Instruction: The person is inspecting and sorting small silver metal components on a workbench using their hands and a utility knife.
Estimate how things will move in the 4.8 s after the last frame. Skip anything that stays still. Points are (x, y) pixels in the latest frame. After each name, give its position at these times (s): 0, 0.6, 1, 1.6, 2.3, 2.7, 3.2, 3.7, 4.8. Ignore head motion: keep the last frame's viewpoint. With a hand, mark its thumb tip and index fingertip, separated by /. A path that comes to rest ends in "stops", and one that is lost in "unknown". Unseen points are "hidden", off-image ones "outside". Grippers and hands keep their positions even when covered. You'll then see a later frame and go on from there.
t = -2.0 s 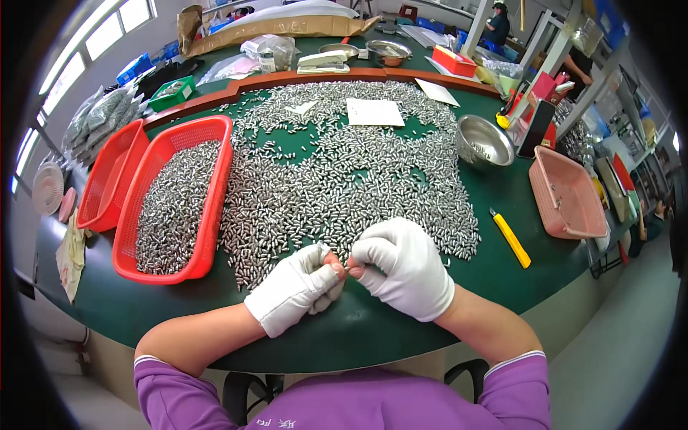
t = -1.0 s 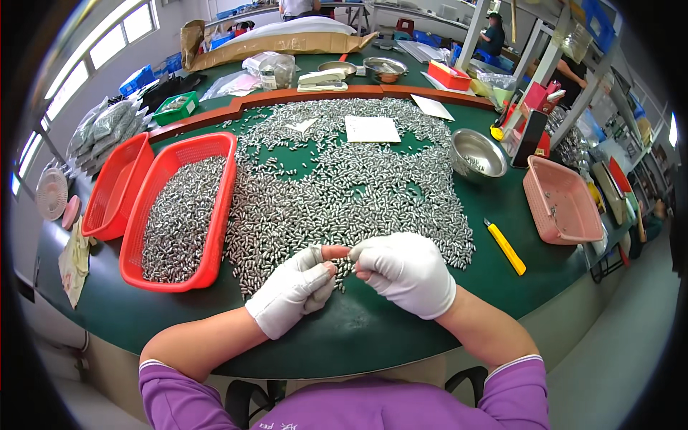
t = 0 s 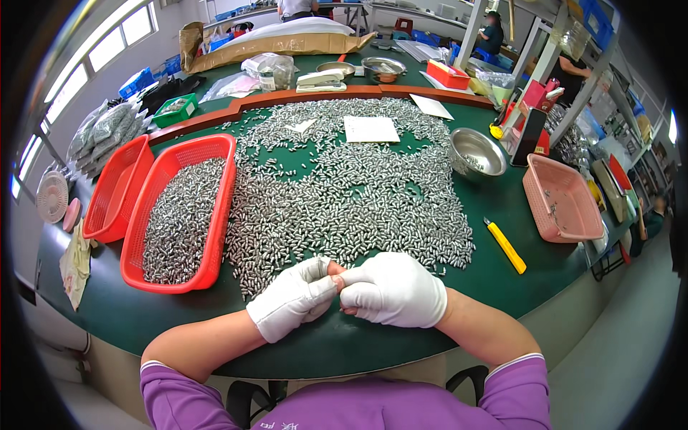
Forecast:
yellow utility knife: (505, 246) (505, 246) (505, 246) (505, 246) (505, 246) (505, 246) (505, 246) (518, 238) hidden
left hand: (342, 274)/(345, 279) (301, 232)/(310, 238) (211, 197)/(201, 182) (335, 306)/(334, 296) (337, 299)/(337, 297) (338, 299)/(338, 294) (327, 289)/(324, 285) (343, 330)/(341, 324) (348, 329)/(346, 326)
right hand: (347, 307)/(350, 305) (352, 295)/(357, 292) (350, 284)/(355, 282) (346, 303)/(348, 295) (342, 298)/(348, 294) (342, 297)/(349, 294) (391, 258)/(397, 248) (518, 251)/(521, 248) unknown

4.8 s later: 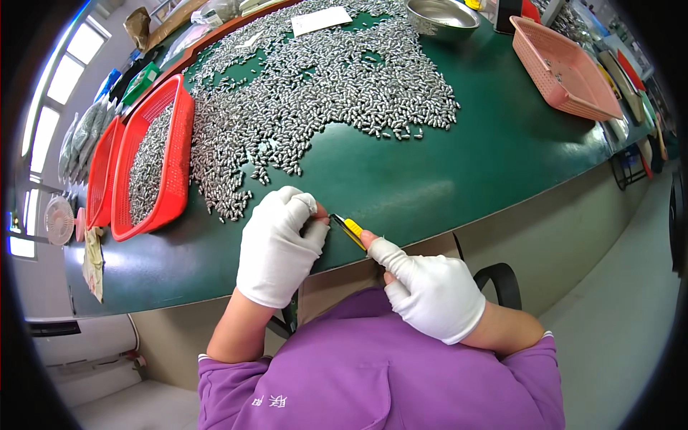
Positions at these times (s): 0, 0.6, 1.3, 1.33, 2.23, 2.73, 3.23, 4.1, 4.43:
yellow utility knife: hidden (364, 239) (508, 92) stops
small silver metal component: (327, 217) (331, 218) hidden hidden (230, 132) (233, 134) (242, 137) (249, 141) hidden
left hand: (320, 222)/(315, 218) (321, 224)/(318, 221) (245, 144)/(249, 136) (235, 141)/(238, 134) (221, 132)/(230, 125) (224, 132)/(233, 126) (234, 140)/(244, 130) (241, 147)/(244, 137) (282, 163)/(292, 157)

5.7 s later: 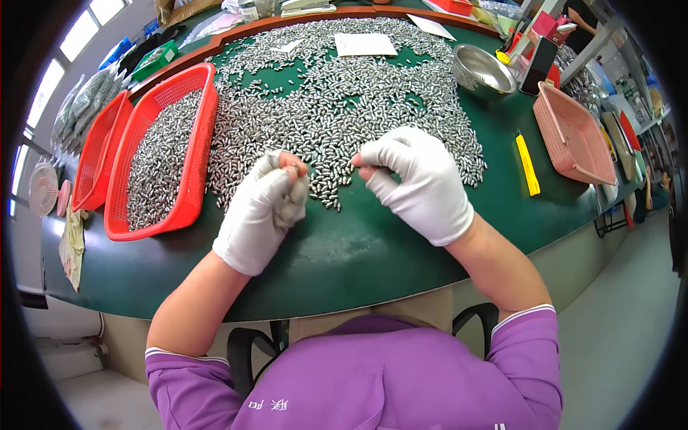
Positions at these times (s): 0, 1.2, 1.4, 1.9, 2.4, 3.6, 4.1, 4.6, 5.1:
small silver metal component: (298, 171) (286, 156) (286, 156) (284, 154) (289, 154) (285, 153) stops
left hand: (294, 168)/(299, 169) (279, 159)/(288, 162) (282, 155)/(288, 160) (278, 156)/(285, 158) (284, 159)/(291, 157) (280, 152)/(286, 158) stops
right hand: (368, 173)/(364, 162) (386, 203)/(367, 192) (379, 207)/(362, 196) (380, 220)/(364, 211) (355, 231)/(331, 218) (395, 257)/(374, 246) (395, 224)/(381, 214) (397, 255)/(378, 246) (435, 265)/(414, 253)

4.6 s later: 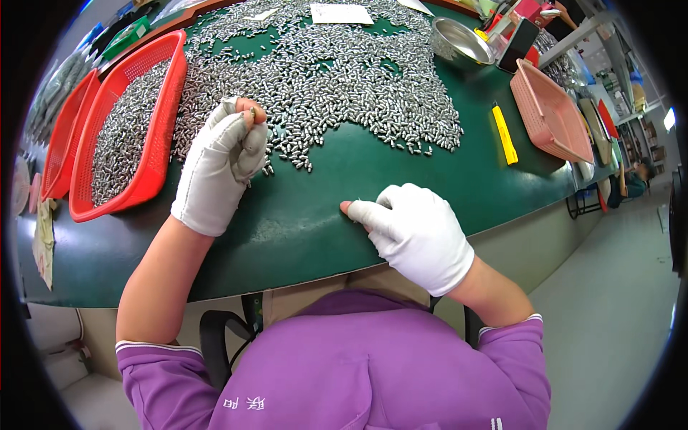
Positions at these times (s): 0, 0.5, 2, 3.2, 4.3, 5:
yellow utility knife: (504, 133) (504, 133) (495, 179) (359, 255) (438, 171) (493, 125)
small silver metal component: (253, 111) (251, 111) (322, 228) (322, 235) (307, 223) (289, 139)
left hand: (247, 109)/(257, 115) (247, 112)/(256, 115) (308, 235)/(310, 231) (313, 241)/(309, 240) (300, 228)/(294, 223) (284, 142)/(279, 136)
right hand: (374, 220)/(353, 210) (414, 230)/(391, 217) (498, 210)/(492, 185) (384, 295)/(370, 246) (463, 217)/(451, 169) (345, 132)/(335, 118)

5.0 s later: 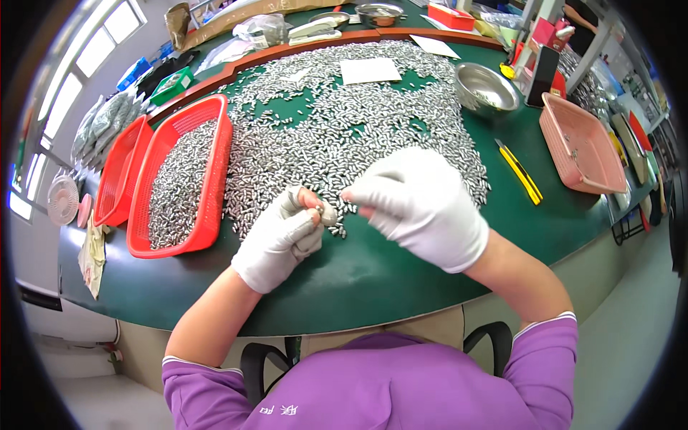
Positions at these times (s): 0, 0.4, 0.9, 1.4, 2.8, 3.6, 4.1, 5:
yellow utility knife: (519, 172) (519, 172) (519, 172) (519, 172) (519, 172) (519, 172) (515, 165) (429, 300)
small silver metal component: hidden hidden hidden hidden (325, 224) (314, 214) (333, 241) (363, 282)
left hand: (316, 214)/(313, 206) (319, 218)/(313, 213) (311, 213)/(306, 210) (311, 222)/(318, 210) (320, 225)/(329, 227) (310, 212)/(313, 215) (336, 256)/(334, 248) (353, 286)/(355, 278)
right hand: (366, 206)/(356, 195) (349, 217)/(329, 207) (382, 179)/(383, 174) (373, 203)/(371, 191) (349, 224)/(336, 213) (361, 196)/(357, 183) (510, 164)/(523, 146) (440, 323)/(435, 289)

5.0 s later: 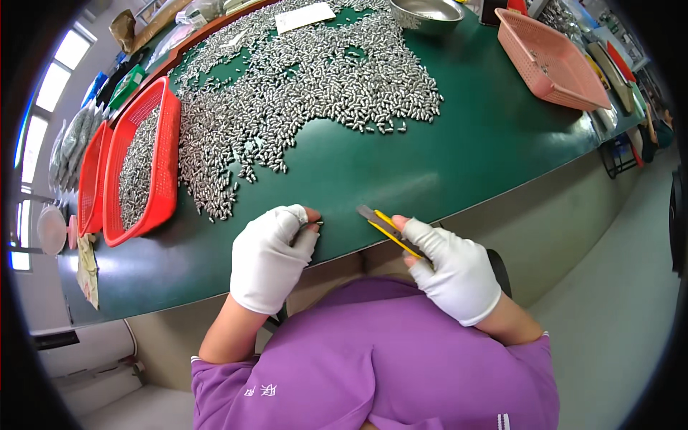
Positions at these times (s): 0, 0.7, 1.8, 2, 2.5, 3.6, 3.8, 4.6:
yellow utility knife: (393, 232) (353, 242) (352, 243) (375, 212) (353, 242) (356, 239) (353, 241) (347, 239)
left hand: (310, 228)/(310, 220) (307, 233)/(305, 230) (309, 236)/(306, 232) stops
right hand: (413, 258)/(396, 218) (384, 267)/(357, 239) (381, 269)/(356, 243) (409, 245)/(381, 211) (382, 267)/(357, 242) (398, 267)/(363, 239) (384, 271)/(358, 235) (383, 273)/(352, 237)

